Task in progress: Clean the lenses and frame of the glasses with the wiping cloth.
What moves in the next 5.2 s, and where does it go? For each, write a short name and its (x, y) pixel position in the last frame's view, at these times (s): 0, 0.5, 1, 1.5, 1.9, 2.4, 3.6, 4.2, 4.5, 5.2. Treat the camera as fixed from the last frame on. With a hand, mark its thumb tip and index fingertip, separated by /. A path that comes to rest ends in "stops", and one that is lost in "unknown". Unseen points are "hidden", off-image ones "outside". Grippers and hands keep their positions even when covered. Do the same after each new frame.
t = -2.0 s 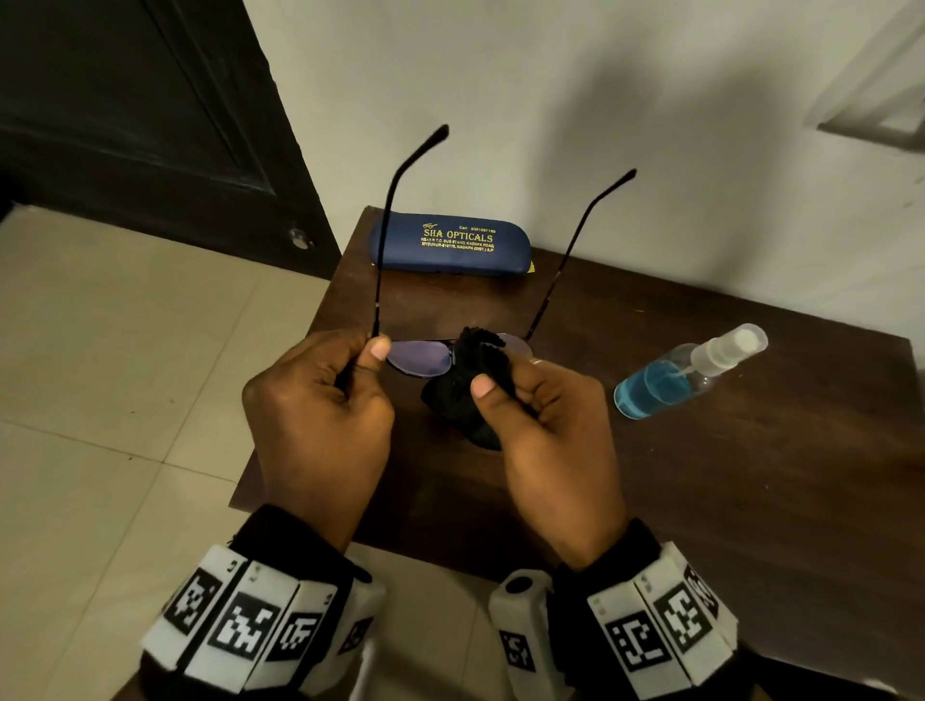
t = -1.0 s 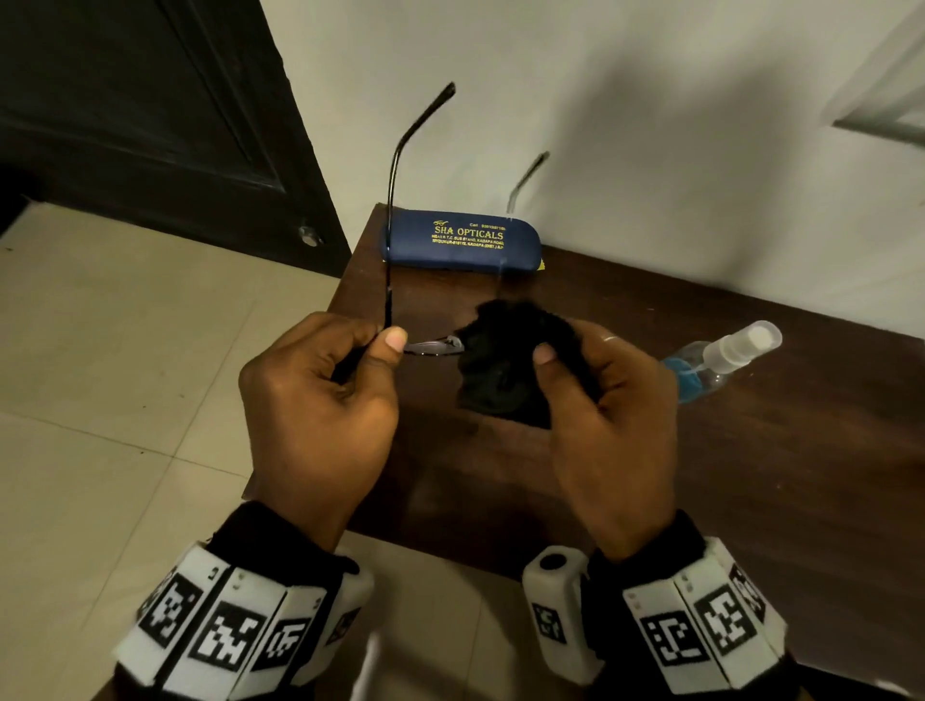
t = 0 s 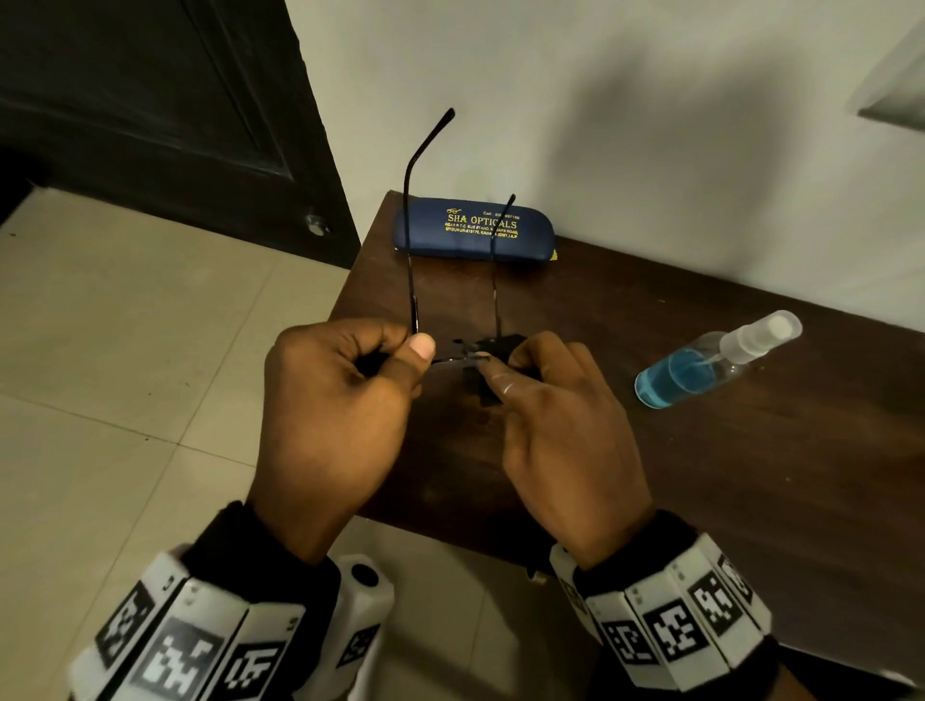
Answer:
thin-framed eyeglasses: (460, 354) (457, 360) (454, 356) (460, 351) (447, 346) (475, 339) (453, 378) stops
black wiping cloth: (497, 361) (489, 368) (501, 360) (504, 358) (512, 368) (532, 379) (621, 426) (764, 490) (794, 510) (801, 518)
left hand: (421, 332)/(434, 359) (422, 336)/(438, 343) (413, 333)/(431, 345) (405, 329)/(423, 341) (398, 315)/(406, 329) (456, 397)/(430, 400) (562, 382)/(549, 381) (703, 468)/(706, 458) (775, 506)/(770, 484) (782, 501)/(762, 476)
right hand: (509, 397)/(484, 361) (510, 398)/(483, 357) (507, 401)/(477, 357) (527, 381)/(501, 337) (535, 374)/(515, 327) (555, 359)/(536, 323) (649, 396)/(635, 370) (814, 463)/(797, 446) (838, 530)/(844, 479) (866, 514)/(882, 503)

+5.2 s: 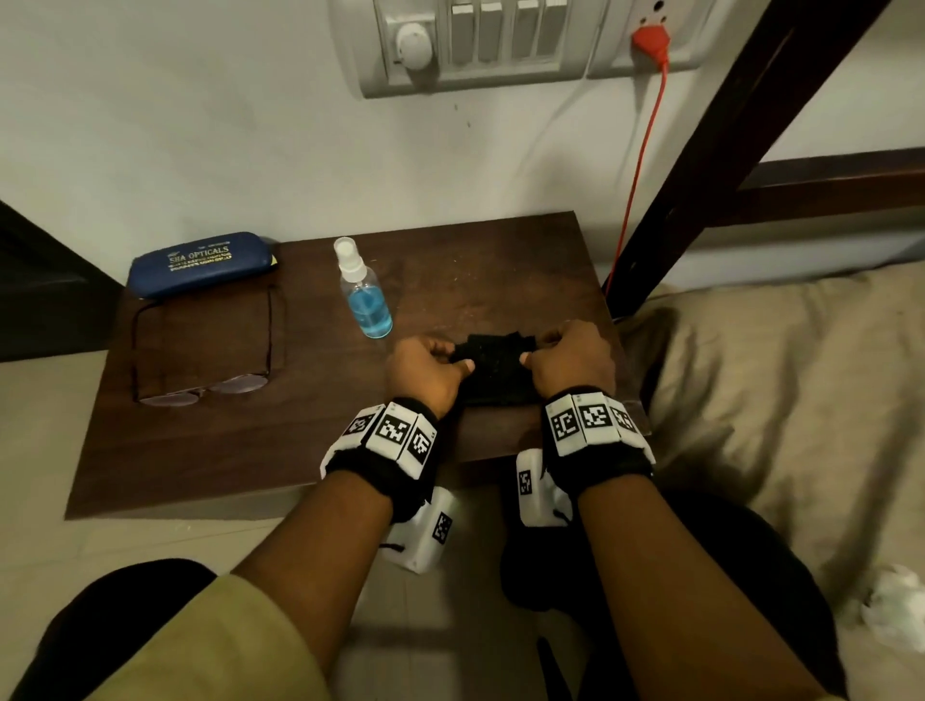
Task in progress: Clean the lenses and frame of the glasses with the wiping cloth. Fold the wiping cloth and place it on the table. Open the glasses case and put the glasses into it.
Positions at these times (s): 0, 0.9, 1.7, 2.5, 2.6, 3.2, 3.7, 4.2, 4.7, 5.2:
thin-framed eyeglasses: (204, 376) (204, 376) (193, 367) (212, 382) (215, 386) (236, 403) stops
black wiping cloth: (496, 369) (438, 381) stops
blue glasses case: (199, 264) (199, 264) (199, 264) (199, 264) (199, 264) (199, 264) (199, 264) (190, 266) (205, 270) (200, 357)
left hand: (469, 362)/(457, 352) (95, 390)/(103, 388) (116, 372)/(121, 372) (131, 380)/(137, 375) (137, 389)/(146, 382) (172, 404)/(173, 415) (159, 385)/(165, 400) (149, 306)/(135, 269) (179, 305)/(164, 279) (155, 374)/(165, 360)
right hand: (525, 347)/(542, 336) (269, 357)/(261, 362) (251, 326)/(251, 321) (267, 356)/(244, 365) (268, 358)/(248, 367) (261, 357)/(270, 371) (264, 341)/(276, 359) (171, 269)/(184, 259) (199, 277)/(193, 261) (183, 354)/(190, 344)

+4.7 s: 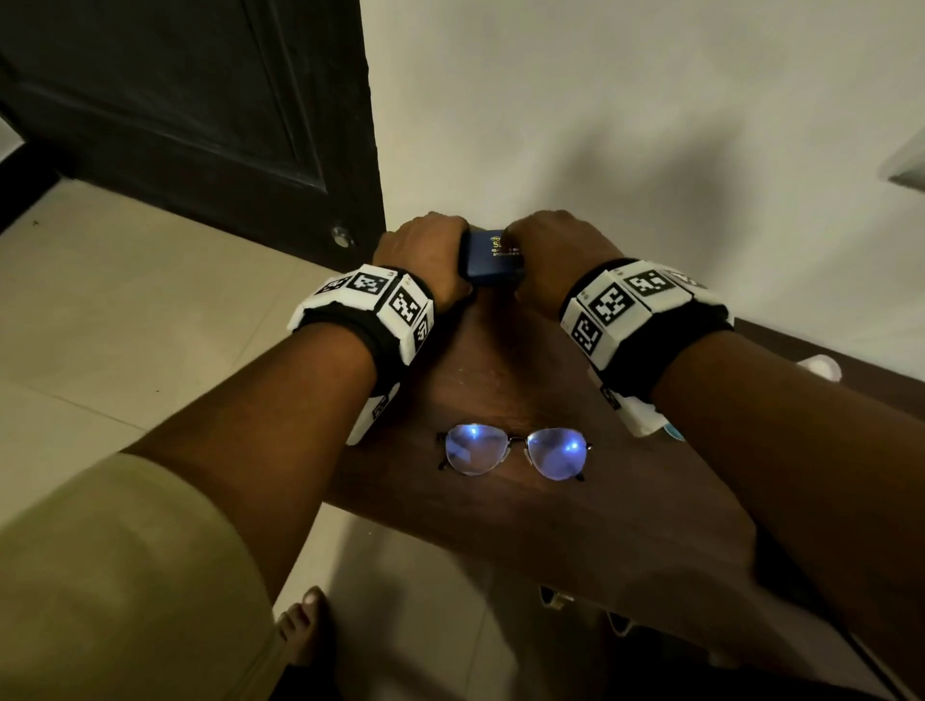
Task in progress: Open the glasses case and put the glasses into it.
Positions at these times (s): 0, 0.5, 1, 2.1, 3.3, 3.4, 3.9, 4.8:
thin-framed eyeglasses: (516, 449) (516, 449) (516, 449) (509, 452) (499, 385) stops
blue glasses case: (490, 256) (463, 361) (471, 379) (499, 351) (488, 351) (488, 351) (496, 352) (497, 355)
left hand: (474, 292)/(464, 253) (454, 375)/(452, 355) (452, 423)/(428, 344) (448, 421)/(414, 303) (446, 418)/(403, 288) (447, 419)/(410, 290) (450, 420)/(414, 294) (451, 421)/(422, 301)
right hand: (521, 277)/(511, 251) (495, 370)/(496, 355) (506, 375)/(504, 370) (533, 447)/(511, 431) (514, 367)/(488, 365) (508, 364)/(484, 362) (533, 313)/(516, 304) (557, 305)/(538, 291)

